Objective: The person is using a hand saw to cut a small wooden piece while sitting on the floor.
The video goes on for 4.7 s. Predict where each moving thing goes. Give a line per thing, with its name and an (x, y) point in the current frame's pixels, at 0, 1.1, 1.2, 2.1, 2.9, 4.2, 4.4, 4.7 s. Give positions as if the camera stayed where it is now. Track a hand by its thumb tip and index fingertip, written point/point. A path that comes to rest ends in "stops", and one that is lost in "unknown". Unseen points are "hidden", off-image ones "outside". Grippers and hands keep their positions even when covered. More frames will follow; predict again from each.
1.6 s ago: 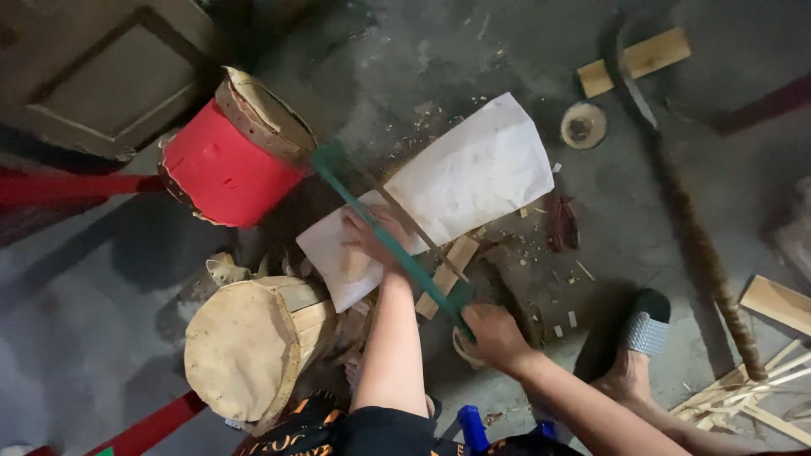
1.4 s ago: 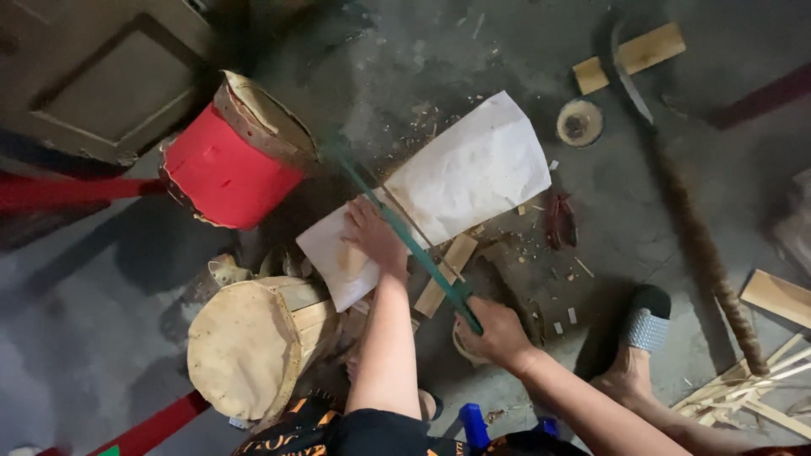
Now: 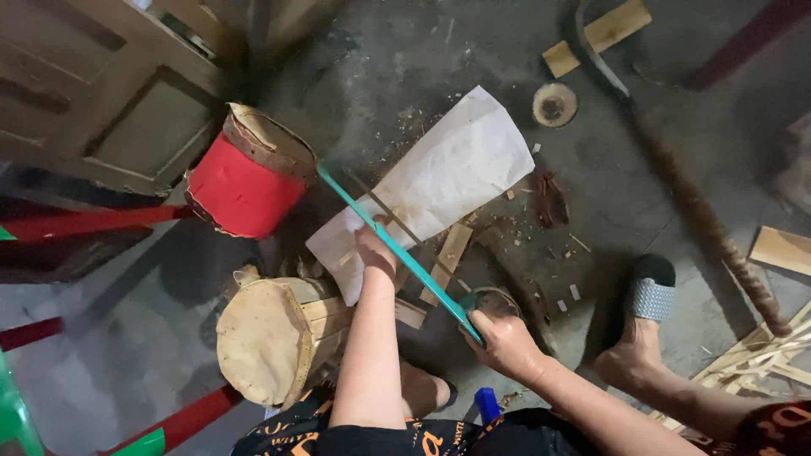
teal-framed hacksaw: (400, 253) (390, 226) (396, 235) (403, 242) (396, 240) (392, 238) (380, 226) (388, 239)
left hand: (372, 218)/(384, 216) (380, 230)/(381, 226) (380, 225)/(381, 222) (376, 230)/(380, 227) (401, 223)/(385, 204) (389, 227)/(392, 213) (387, 225)/(389, 209) (394, 206)/(379, 193)
right hand: (464, 328)/(475, 327) (438, 300)/(446, 293) (441, 306)/(450, 303) (468, 326)/(478, 327) (456, 313)/(467, 308) (454, 313)/(462, 305) (435, 294)/(445, 289) (448, 315)/(458, 307)

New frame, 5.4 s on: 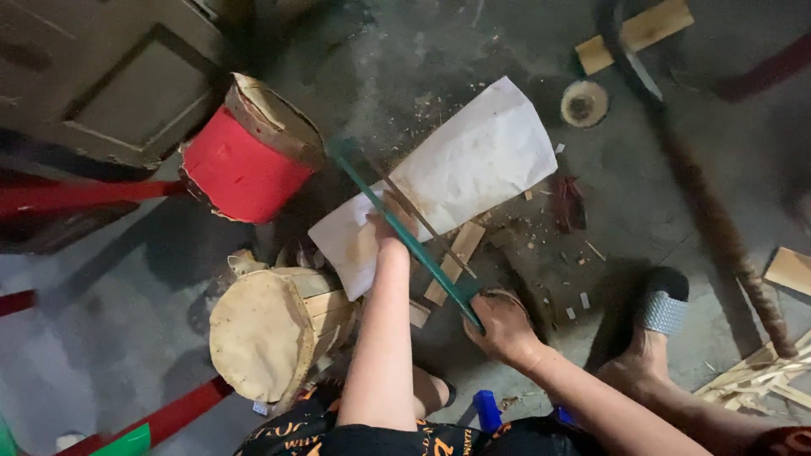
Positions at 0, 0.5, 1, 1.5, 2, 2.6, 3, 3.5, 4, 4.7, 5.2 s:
teal-framed hacksaw: (405, 237) (407, 233) (404, 233) (411, 234) (404, 230) (398, 229) (397, 223) (389, 211) (386, 200) (415, 238) (413, 233)
left hand: (395, 231)/(402, 207) (413, 207)/(392, 187) (415, 206)/(390, 188) (413, 210)/(396, 190) (415, 209)/(394, 187) (399, 202)/(379, 186) (407, 210)/(397, 191) (415, 206)/(398, 188) (414, 205)/(396, 186) (411, 213)/(402, 191) (411, 213)/(402, 193)
right hand: (465, 320)/(476, 319) (461, 313)/(471, 308) (460, 314)/(469, 307) (472, 319)/(477, 305) (458, 307)/(466, 297) (455, 309)/(463, 303) (450, 302)/(460, 298) (443, 286)/(450, 280) (442, 276)/(448, 270) (474, 320)/(481, 308) (470, 319)/(475, 303)

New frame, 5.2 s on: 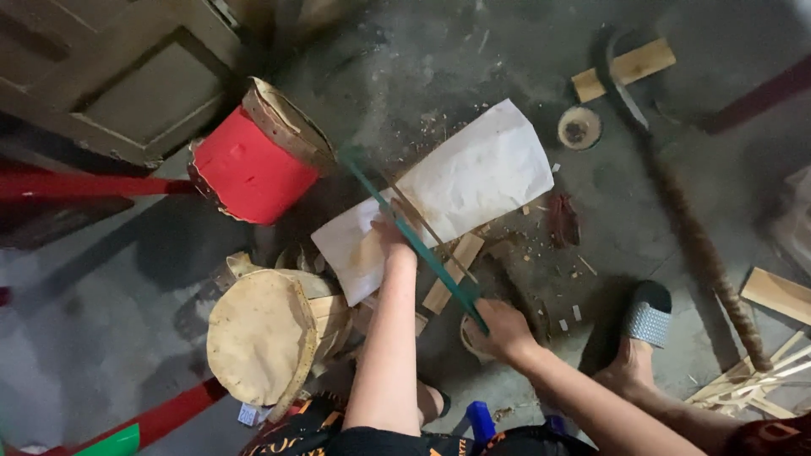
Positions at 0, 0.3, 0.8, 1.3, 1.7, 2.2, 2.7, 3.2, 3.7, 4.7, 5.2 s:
teal-framed hacksaw: (414, 241) (389, 214) (393, 219) (408, 235) (394, 220) (403, 233) (414, 239) (411, 231) (402, 223) (487, 235) (484, 255)
left hand: (411, 223)/(402, 204) (413, 220)/(395, 199) (416, 217)/(401, 200) (412, 221)/(404, 203) (407, 221)/(403, 205) (408, 220)/(405, 203) (403, 223)/(401, 204) (404, 232)/(398, 193) (403, 220)/(391, 198) stops
right hand: (467, 326)/(472, 311) (444, 291)/(447, 282) (445, 298)/(454, 293) (458, 313)/(464, 304) (445, 299)/(453, 287) (457, 307)/(460, 298) (462, 319)/(471, 309) (456, 312)/(466, 305) (448, 300)/(452, 293) (513, 308)/(518, 321) (508, 323)/(514, 326)

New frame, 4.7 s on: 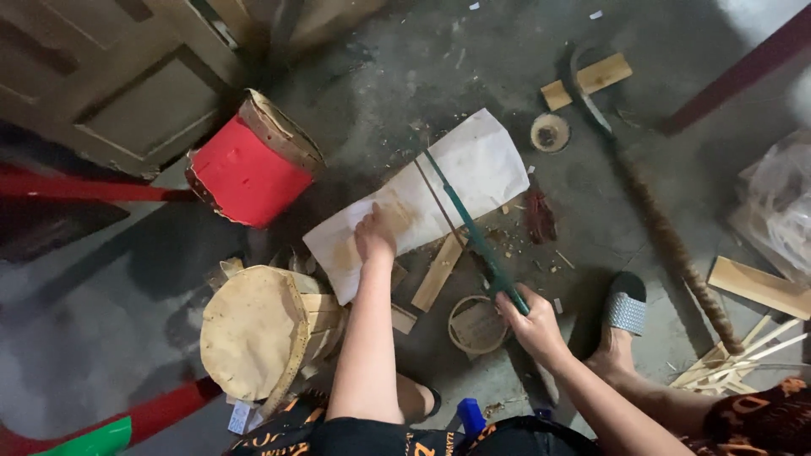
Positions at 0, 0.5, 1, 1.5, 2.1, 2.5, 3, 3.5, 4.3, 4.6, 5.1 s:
teal-framed hacksaw: (471, 228) (469, 247) (414, 258) (409, 261) (400, 255) (434, 238) (462, 246) (461, 248) (406, 243) (406, 243) (408, 249)
small wooden piece: (387, 215) (388, 221) (388, 234) (385, 232) (383, 230) (379, 214) (396, 226) (401, 222) (393, 213) stops
left hand: (384, 228)/(376, 209) (389, 225)/(386, 218) (392, 243)/(389, 231) (392, 243)/(391, 235) (373, 244)/(382, 237) (375, 222)/(375, 207) (392, 218)/(390, 216) (390, 214)/(389, 216) (385, 207)/(383, 208) stops
right hand: (498, 296)/(503, 309) (493, 310)/(500, 313) (466, 339)/(476, 335) (465, 344)/(482, 347) (462, 338)/(473, 334) (483, 326)/(491, 333) (496, 327)/(500, 318) (493, 314)/(497, 314) (472, 321)/(473, 314) (460, 316)/(469, 311) (465, 332)/(471, 321)

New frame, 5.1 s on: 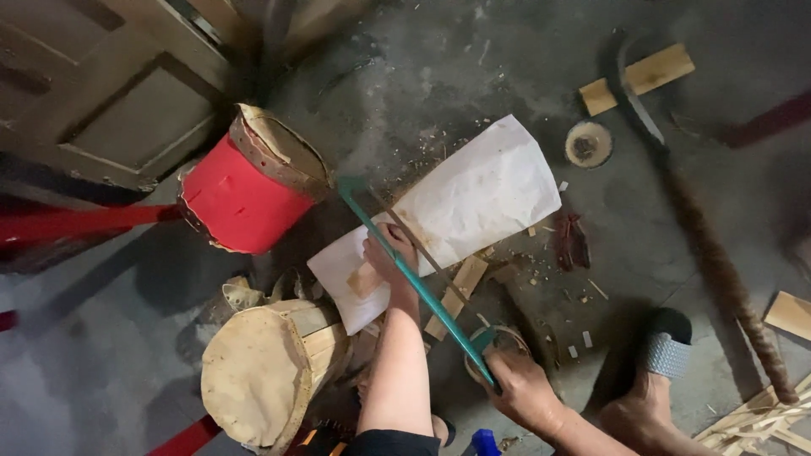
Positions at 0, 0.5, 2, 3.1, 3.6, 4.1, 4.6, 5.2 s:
teal-framed hacksaw: (416, 281) (390, 247) (398, 253) (413, 263) (407, 253) (402, 255) (409, 255) (413, 273)
right hand: (477, 378)/(484, 366) (449, 330)/(452, 321) (455, 334)/(456, 313) (470, 354)/(481, 340) (463, 337)/(473, 333) (462, 340)/(471, 329) (459, 342)/(472, 345) (467, 360)/(473, 357)

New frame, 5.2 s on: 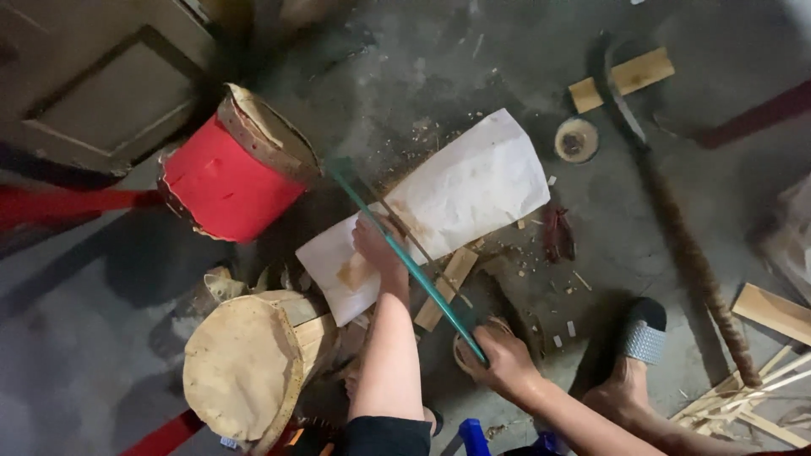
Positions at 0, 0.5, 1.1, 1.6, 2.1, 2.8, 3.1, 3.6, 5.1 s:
teal-framed hacksaw: (407, 260) (401, 261) (388, 262) (381, 231) (397, 252) (378, 229) (401, 252) (390, 246) (382, 237)
left hand: (375, 217)/(375, 219) (374, 214)/(372, 217) (390, 225)/(374, 209) (376, 219)/(369, 216) (369, 212)/(370, 206) (380, 219)/(374, 222) stops
right hand: (460, 346)/(466, 343) (458, 342)/(469, 343) (457, 346)/(468, 345) (442, 313)/(448, 309) (458, 343)/(472, 342) (434, 313)/(443, 307) (456, 342)/(463, 327) (454, 329)/(463, 328) (446, 324)/(450, 312)

